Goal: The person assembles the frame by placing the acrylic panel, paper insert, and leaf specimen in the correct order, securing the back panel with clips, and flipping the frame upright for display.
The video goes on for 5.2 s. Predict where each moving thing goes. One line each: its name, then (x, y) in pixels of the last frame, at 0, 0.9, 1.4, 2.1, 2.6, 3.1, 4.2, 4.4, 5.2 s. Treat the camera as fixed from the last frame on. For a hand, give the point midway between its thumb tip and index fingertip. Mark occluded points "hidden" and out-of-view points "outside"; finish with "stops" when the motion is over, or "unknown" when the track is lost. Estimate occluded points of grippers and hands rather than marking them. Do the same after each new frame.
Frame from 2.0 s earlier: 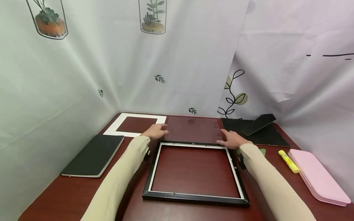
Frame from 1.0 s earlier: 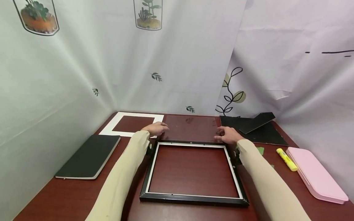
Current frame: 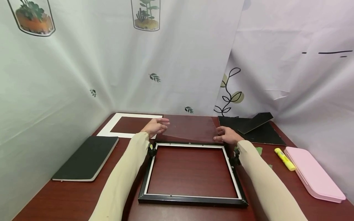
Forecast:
clear acrylic panel: (189, 127) (191, 125) (193, 134) (194, 156) (193, 164) (192, 165) (194, 156) stops
black picture frame: (191, 171) (191, 171) (191, 171) (191, 171) (191, 171) (191, 171) (194, 157) stops
left hand: (165, 125) (159, 121) (158, 139) (149, 162) (147, 170) (147, 173) (157, 166) (156, 167) (154, 164)
right hand: (214, 135) (217, 121) (224, 130) (225, 152) (224, 157) (222, 159) (218, 154) (218, 155) (217, 157)

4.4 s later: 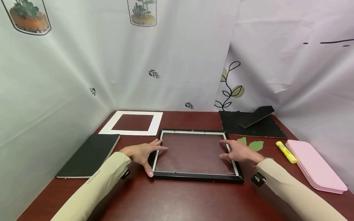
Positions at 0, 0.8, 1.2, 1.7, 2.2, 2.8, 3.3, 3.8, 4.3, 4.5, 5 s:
clear acrylic panel: (194, 152) (192, 151) (190, 151) (191, 146) (192, 141) stops
black picture frame: (195, 153) (193, 152) (191, 152) (191, 147) (192, 142) stops
left hand: (157, 163) (155, 161) (152, 162) (155, 157) (156, 148) (155, 145) (144, 132) (142, 133) (143, 132) (143, 129) (147, 126)
right hand: (218, 151) (218, 152) (221, 152) (221, 147) (220, 142) stops

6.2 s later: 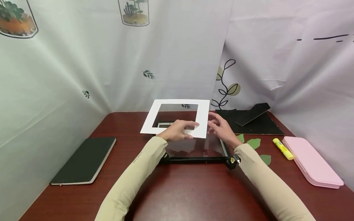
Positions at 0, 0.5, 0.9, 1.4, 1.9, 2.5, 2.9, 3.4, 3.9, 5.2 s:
white paper mat: (176, 117) (181, 117) (186, 116) (188, 120) (190, 132) (190, 136) (189, 137) stops
left hand: (194, 132) (191, 132) (163, 114) (154, 124) (156, 137) (153, 141) stops
right hand: (206, 119) (208, 121) (214, 121) (219, 125) (220, 132) (219, 136) (218, 138) (216, 139) (216, 144) (209, 156)

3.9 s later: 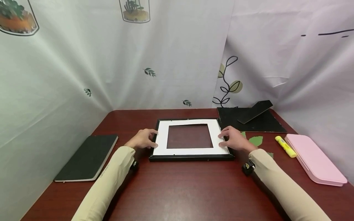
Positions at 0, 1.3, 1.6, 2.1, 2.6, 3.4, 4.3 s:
green leaf: (243, 134) (243, 134) (243, 134) (243, 134) (242, 136) (240, 137) (220, 133)
right hand: (218, 142) (211, 154) (211, 154) (215, 144) (220, 142) (237, 151) (233, 140)

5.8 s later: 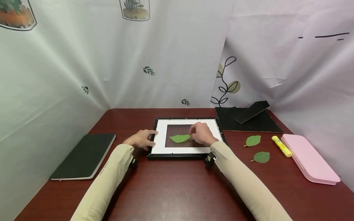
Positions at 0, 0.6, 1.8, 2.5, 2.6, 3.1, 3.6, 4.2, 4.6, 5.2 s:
green leaf: (180, 139) (178, 137) (174, 138) (173, 139) (173, 139) stops
green leaf: (253, 141) (253, 141) (253, 141) (253, 141) (253, 141) hidden hidden (244, 138) (225, 134) (196, 139)
left hand: (153, 140) (153, 140) (156, 140) (168, 139) (168, 139) (167, 137) (168, 136) (158, 133) (152, 131) (152, 133)
right hand: (189, 136) (184, 127) (189, 130) (203, 138) (204, 137) (227, 140) (243, 149) (237, 136) (220, 127) (193, 150)

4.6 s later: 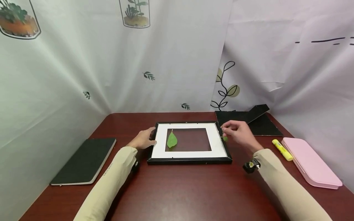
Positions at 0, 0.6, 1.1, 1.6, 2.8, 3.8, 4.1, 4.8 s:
green leaf: (225, 137) (196, 142) (197, 143) (193, 142) (181, 138) stops
right hand: (219, 131) (193, 153) (191, 158) (199, 151) (181, 143) (209, 149) (228, 158) (251, 169)

